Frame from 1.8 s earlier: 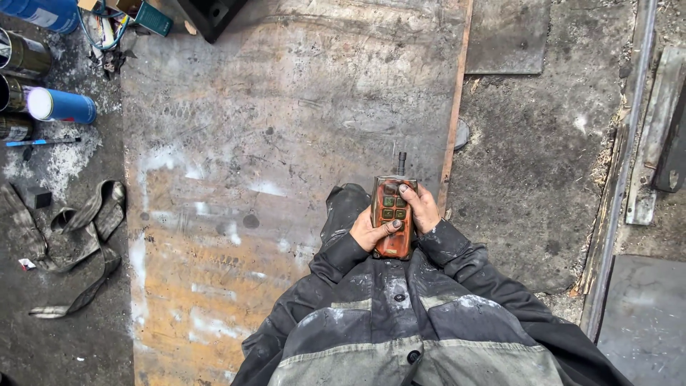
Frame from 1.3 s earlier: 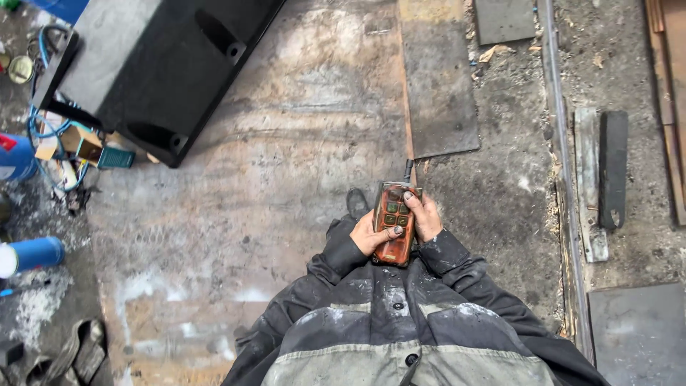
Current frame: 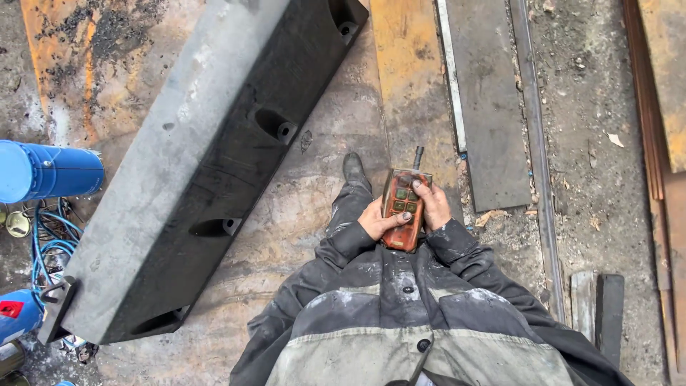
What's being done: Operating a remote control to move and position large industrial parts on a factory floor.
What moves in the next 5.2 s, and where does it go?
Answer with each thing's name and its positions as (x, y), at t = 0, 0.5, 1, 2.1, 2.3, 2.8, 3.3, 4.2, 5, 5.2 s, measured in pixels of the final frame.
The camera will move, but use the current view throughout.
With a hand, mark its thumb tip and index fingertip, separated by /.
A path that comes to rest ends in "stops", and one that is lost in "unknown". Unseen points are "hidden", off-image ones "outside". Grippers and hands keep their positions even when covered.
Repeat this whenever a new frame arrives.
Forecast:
orange remote control with antenna: (404, 210) (412, 31) outside outside outside outside outside outside outside outside
left hand: (416, 219)/(409, 203) (423, 20)/(416, 19) outside outside outside outside outside outside outside outside
right hand: (417, 182)/(413, 182) (427, 8)/(423, 17) outside outside outside outside outside outside outside outside

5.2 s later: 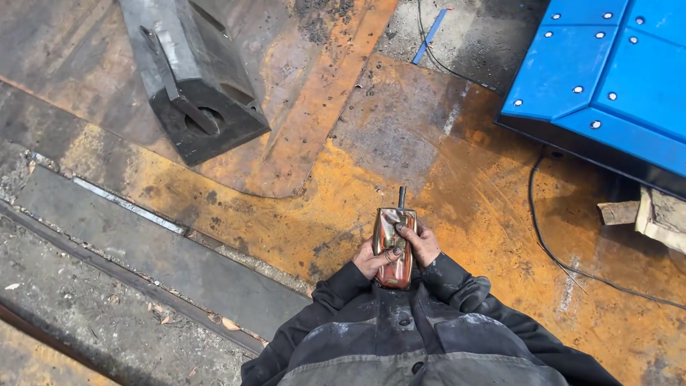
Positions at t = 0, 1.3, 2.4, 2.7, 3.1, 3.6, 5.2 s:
orange remote control with antenna: (394, 248) (396, 259) (398, 259) (397, 258) (395, 258) (389, 260) (381, 285)
left hand: (402, 252)/(397, 242) (404, 266)/(399, 253) (403, 265)/(399, 254) (403, 266)/(399, 252) (400, 265)/(395, 253) (394, 268)/(390, 255) (389, 296)/(383, 280)
right hand: (399, 230)/(401, 222) (403, 240)/(406, 234) (406, 241)/(408, 235) (405, 240)/(407, 235) (402, 241)/(405, 236) (397, 242)/(400, 235) (385, 264)/(389, 254)

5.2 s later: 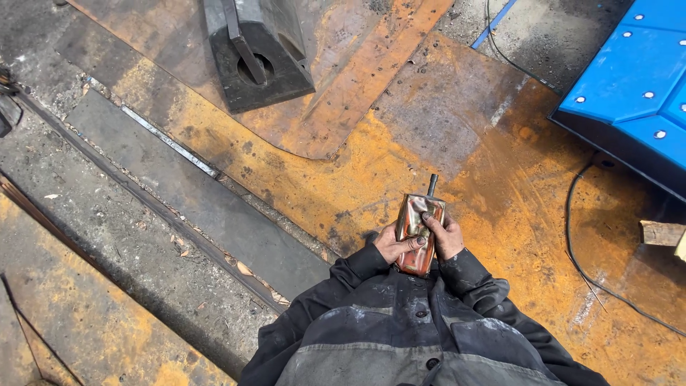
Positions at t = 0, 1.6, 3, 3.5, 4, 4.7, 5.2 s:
orange remote control with antenna: (418, 235) (416, 252) (391, 223) (390, 229) (390, 243) stops
left hand: (428, 242)/(423, 229) (421, 263)/(416, 245) (397, 234)/(391, 226) (394, 237)/(387, 231) (394, 249)/(390, 241) stops
right hand: (425, 216)/(429, 210) outside unknown

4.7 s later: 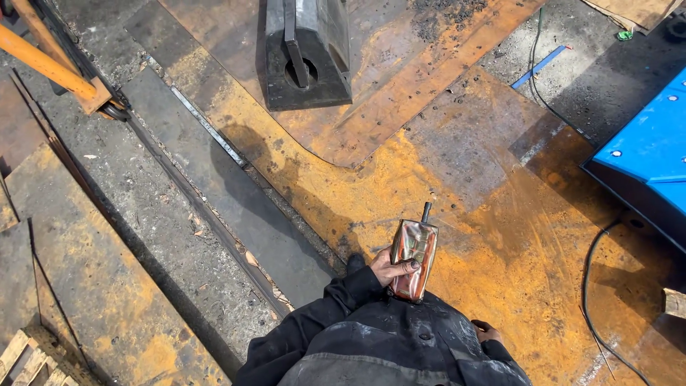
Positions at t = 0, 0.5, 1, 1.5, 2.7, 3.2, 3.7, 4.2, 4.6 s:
orange remote control with antenna: (412, 261) (411, 260) (411, 259) (412, 261) (415, 268) (416, 267) (431, 265) (433, 235) (429, 200)
left hand: (414, 267)/(415, 257) (413, 266)/(416, 255) (413, 264)/(416, 253) (423, 265)/(419, 258) (424, 274)/(421, 267) (425, 273)/(421, 261) (433, 271)/(432, 262) (445, 241)/(438, 231) (444, 214)/(440, 204)
right hand: (469, 323)/(470, 321) (461, 322)/(461, 319) (458, 323)/(460, 319) (458, 323)/(459, 318) (455, 324)/(459, 320) (461, 324)/(463, 319) (479, 316)/(479, 315) (478, 236)/(479, 229) (454, 199)/(469, 194)

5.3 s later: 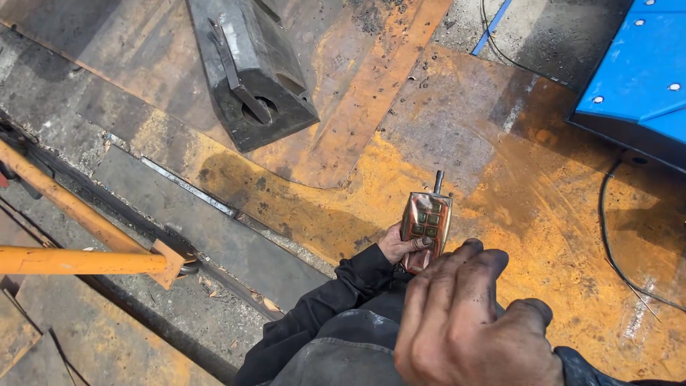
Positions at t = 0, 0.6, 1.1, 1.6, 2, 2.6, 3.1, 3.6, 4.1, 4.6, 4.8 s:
orange remote control with antenna: (426, 232) (437, 192) (444, 210) (448, 215) (447, 219) (445, 220) (444, 223) (451, 227) (477, 223) stops
left hand: (425, 245)/(428, 232) (445, 206)/(441, 186) (454, 213)/(445, 213) (462, 214)/(455, 211) (453, 221)/(448, 217) (451, 220)/(447, 218) (451, 224)/(447, 221) (462, 229)/(457, 225) (486, 231)/(477, 223) (481, 238)/(472, 226) (485, 243)/(476, 233)
right hand: (450, 265)/(457, 247) (469, 188)/(461, 178) (452, 216)/(449, 200) (452, 213)/(450, 205) (453, 216)/(453, 208) (450, 219)/(451, 212) (451, 220)/(450, 212) (456, 225)/(454, 216) (486, 219)/(477, 220) (485, 216)/(472, 214) (488, 220)/(475, 218)

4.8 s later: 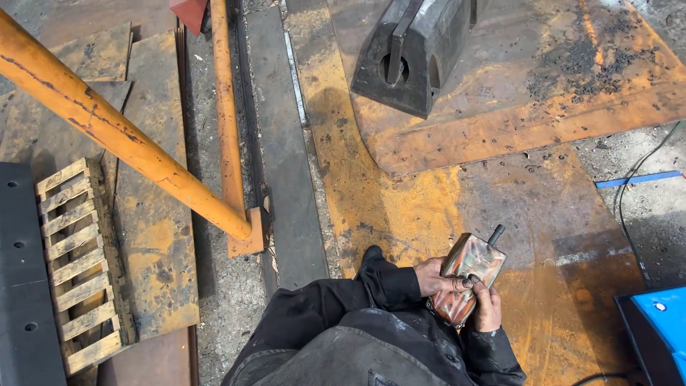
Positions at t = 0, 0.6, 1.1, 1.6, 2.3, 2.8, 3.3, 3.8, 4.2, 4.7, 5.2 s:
orange remote control with antenna: (466, 279) (453, 301) (468, 331) outside outside outside outside outside outside outside outside
left hand: (463, 287)/(463, 278) (453, 307)/(458, 303) (479, 340)/(472, 335) outside outside outside outside outside outside outside (483, 219)/(442, 188)
right hand: (479, 287)/(471, 278) (463, 309)/(459, 299) (471, 331)/(470, 324) outside outside outside outside outside outside outside outside

